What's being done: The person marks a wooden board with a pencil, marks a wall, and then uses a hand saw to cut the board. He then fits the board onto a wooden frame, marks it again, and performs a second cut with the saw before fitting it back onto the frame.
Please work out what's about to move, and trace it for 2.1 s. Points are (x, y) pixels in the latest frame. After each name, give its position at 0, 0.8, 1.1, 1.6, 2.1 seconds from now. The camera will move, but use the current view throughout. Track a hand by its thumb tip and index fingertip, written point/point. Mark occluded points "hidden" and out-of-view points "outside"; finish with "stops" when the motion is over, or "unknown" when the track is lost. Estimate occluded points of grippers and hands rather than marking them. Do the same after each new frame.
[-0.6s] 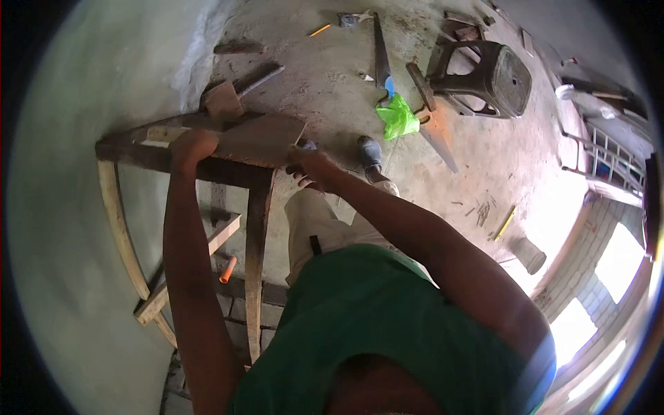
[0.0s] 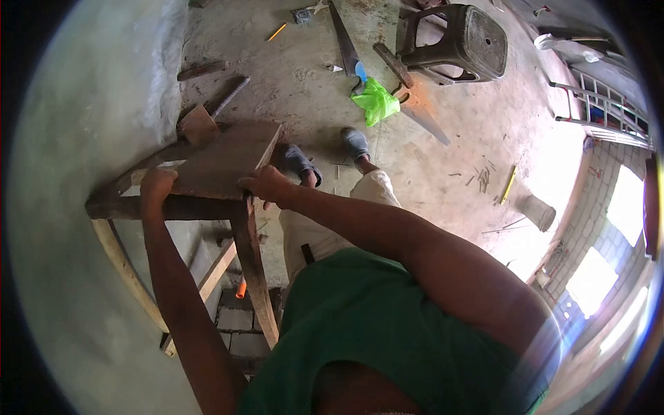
left hand: (174, 171)/(167, 172) (186, 169)/(174, 173) (186, 171)/(174, 174) (187, 172)/(181, 174) (191, 172)/(182, 176)
right hand: (263, 207)/(244, 179) (233, 191)/(242, 182) (229, 194)/(248, 183) (233, 202)/(246, 187) (240, 196)/(245, 183)

